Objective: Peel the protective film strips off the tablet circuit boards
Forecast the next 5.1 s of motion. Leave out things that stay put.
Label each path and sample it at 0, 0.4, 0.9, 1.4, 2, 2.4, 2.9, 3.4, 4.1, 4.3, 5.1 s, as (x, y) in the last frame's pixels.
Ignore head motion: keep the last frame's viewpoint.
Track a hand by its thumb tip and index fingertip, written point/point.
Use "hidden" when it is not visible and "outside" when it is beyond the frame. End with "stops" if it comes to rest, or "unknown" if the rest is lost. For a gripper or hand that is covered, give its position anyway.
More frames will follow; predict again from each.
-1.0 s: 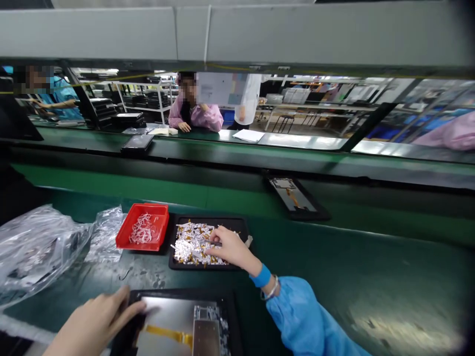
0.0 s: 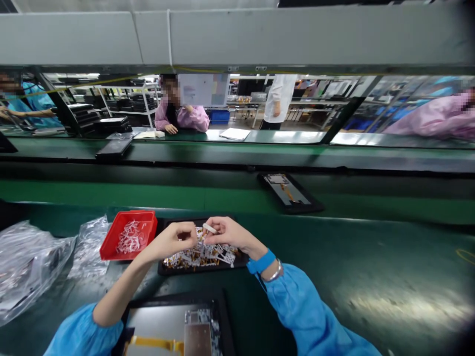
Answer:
metal tweezers: hidden hidden hidden (207, 246) (222, 296) (219, 297) (215, 291) (244, 288) (224, 279) stops
thin flex cable strip with orange tab: (209, 228) (206, 232) (204, 236) (195, 254) (195, 300) (195, 298) (198, 293) (200, 297) (203, 302) stops
white peel-off backing strip: hidden hidden (196, 234) (130, 230) hidden hidden hidden hidden hidden hidden hidden
left hand: (196, 242)/(190, 248) (195, 232)/(185, 240) (199, 242)/(194, 251) (130, 229)/(116, 244) (177, 290)/(185, 294) (178, 290)/(189, 293) (188, 307)/(198, 307) (191, 318)/(202, 312) (193, 321)/(199, 316) (193, 323)/(206, 317) (194, 323)/(205, 313)
right hand: (201, 246)/(204, 235) (203, 245)/(206, 234) (195, 249)/(195, 251) (194, 256)/(199, 255) (206, 297)/(212, 302) (203, 299)/(205, 304) (206, 296)/(202, 294) (233, 274)/(227, 288) (211, 285)/(223, 276) (212, 285)/(224, 275) (214, 282)/(225, 277)

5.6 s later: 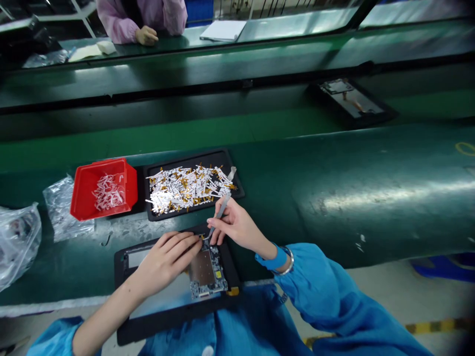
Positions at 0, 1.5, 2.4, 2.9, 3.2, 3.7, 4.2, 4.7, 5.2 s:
metal tweezers: (217, 219) (219, 219) (219, 217) (263, 300) (252, 308) (242, 310) (234, 317) (233, 316) (233, 307)
left hand: (191, 256)/(201, 245) (192, 256)/(202, 247) (190, 253)/(201, 246) (218, 294)/(207, 267) (216, 276)/(207, 266) (193, 290)/(193, 284) (192, 292)/(196, 284) (194, 290)/(198, 281) (194, 291)/(202, 283)
right hand: (206, 220)/(217, 213) (205, 225)/(217, 214) (204, 223)/(216, 215) (247, 294)/(248, 295) (235, 302)/(236, 300) (231, 304)/(227, 303) (222, 302)/(224, 302) (226, 302)/(215, 301) (224, 299)/(219, 297)

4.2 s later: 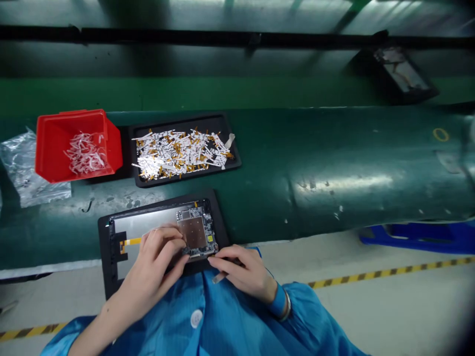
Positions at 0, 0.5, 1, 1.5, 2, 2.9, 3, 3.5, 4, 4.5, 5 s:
metal tweezers: (223, 273) (222, 273) (223, 265) (220, 262) (221, 260) (223, 253) (223, 252) (221, 251) (219, 243) (218, 244) (225, 240)
left hand: (183, 254)/(187, 247) (185, 252)/(189, 244) (185, 253)/(193, 246) (188, 258)/(200, 253) (189, 264)/(204, 257) (191, 267)/(208, 253) (191, 265)/(209, 252) (191, 262)/(197, 258) (121, 240)/(113, 209) (130, 258)/(118, 223) (117, 228)/(129, 209)
right hand: (212, 261)/(213, 262) (216, 262)/(206, 261) (214, 259)/(209, 258) (215, 257)/(208, 259) (214, 255)/(210, 259) (210, 254)/(222, 252) (210, 254)/(222, 251) (211, 257)/(221, 249) (211, 250)/(217, 246) (214, 252)/(218, 246) (218, 253)/(224, 241)

